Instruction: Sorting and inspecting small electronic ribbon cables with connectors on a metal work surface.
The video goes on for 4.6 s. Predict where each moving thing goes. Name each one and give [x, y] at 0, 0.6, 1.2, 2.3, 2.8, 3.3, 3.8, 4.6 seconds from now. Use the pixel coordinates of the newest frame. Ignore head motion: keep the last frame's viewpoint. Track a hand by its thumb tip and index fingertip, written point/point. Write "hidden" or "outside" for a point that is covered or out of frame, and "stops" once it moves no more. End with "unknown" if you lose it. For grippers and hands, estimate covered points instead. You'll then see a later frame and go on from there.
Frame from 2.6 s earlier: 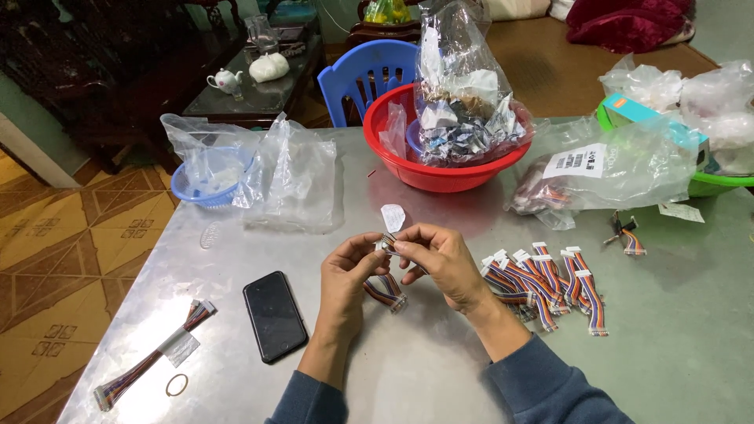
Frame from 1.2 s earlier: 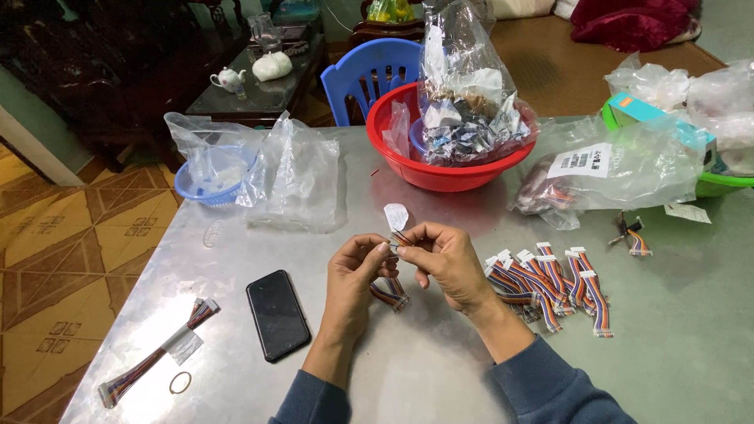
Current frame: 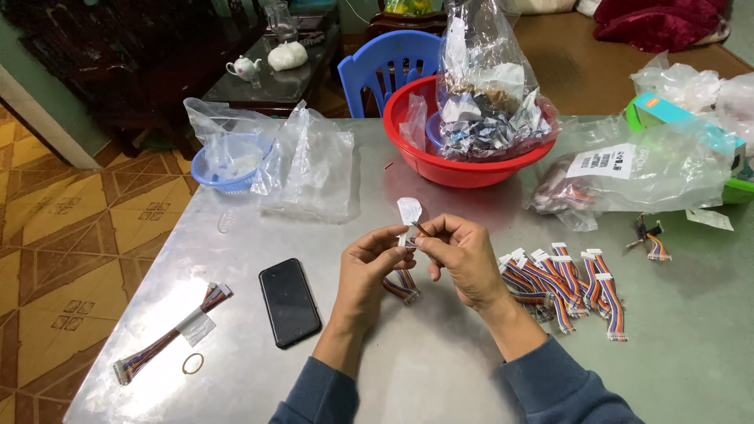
left hand: [406, 248]/[404, 229] [408, 248]/[404, 226] [408, 247]/[402, 226] [405, 247]/[400, 224] [405, 247]/[400, 225] [400, 241]/[396, 228] [403, 243]/[399, 230] [398, 235]/[400, 231]
right hand: [411, 239]/[416, 239] [417, 244]/[421, 244] [415, 243]/[419, 243] [408, 242]/[411, 238] [410, 242]/[411, 241] [419, 222]/[409, 238] [409, 245]/[408, 244] [406, 244]/[406, 240]

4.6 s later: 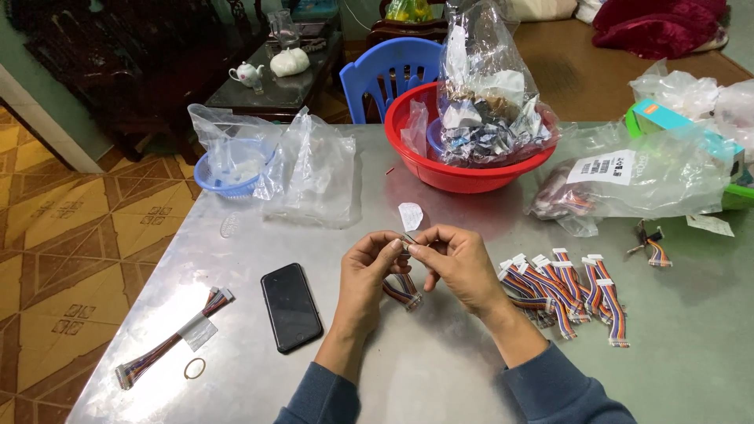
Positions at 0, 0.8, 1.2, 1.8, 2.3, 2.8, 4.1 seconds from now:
left hand: [399, 241]/[402, 237] [405, 247]/[406, 238] [410, 256]/[407, 234] [410, 255]/[406, 232] [410, 254]/[405, 233] [409, 254]/[404, 232] [395, 246]/[393, 232]
right hand: [408, 250]/[408, 246] [412, 246]/[415, 245] [418, 247]/[421, 247] [419, 250]/[423, 251] [417, 251]/[420, 251] [412, 248]/[416, 249] [406, 240]/[405, 242]

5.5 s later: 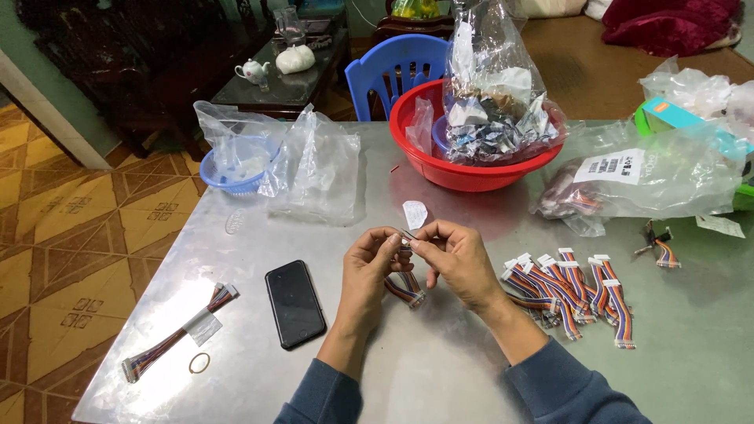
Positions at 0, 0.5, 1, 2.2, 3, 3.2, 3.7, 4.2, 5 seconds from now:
left hand: [396, 236]/[400, 235] [398, 238]/[402, 236] [399, 237]/[404, 236] [409, 252]/[407, 231] stops
right hand: [409, 244]/[409, 240] [409, 241]/[413, 239] [408, 239]/[411, 240] [421, 244]/[425, 246] [419, 245]/[425, 247] [419, 244]/[425, 247] [418, 243]/[422, 246] [417, 244]/[419, 244] [415, 244]/[415, 243]

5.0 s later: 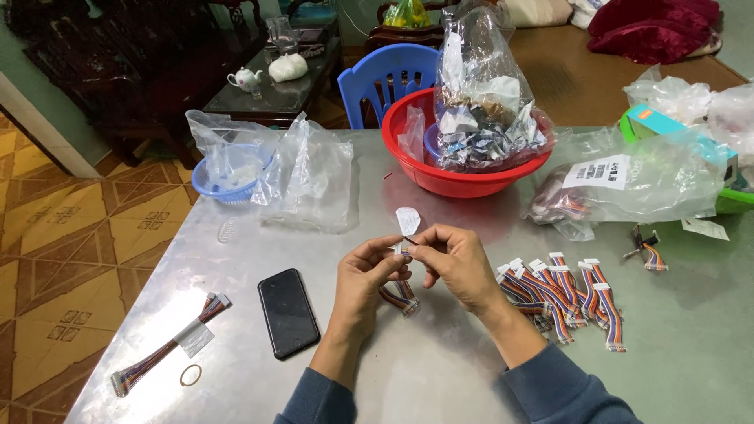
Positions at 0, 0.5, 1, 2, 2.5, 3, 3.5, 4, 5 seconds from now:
left hand: [402, 259]/[399, 238] [395, 251]/[393, 237] [397, 250]/[396, 239] [392, 244]/[395, 243] [396, 245]/[398, 244] [405, 260]/[402, 240] stops

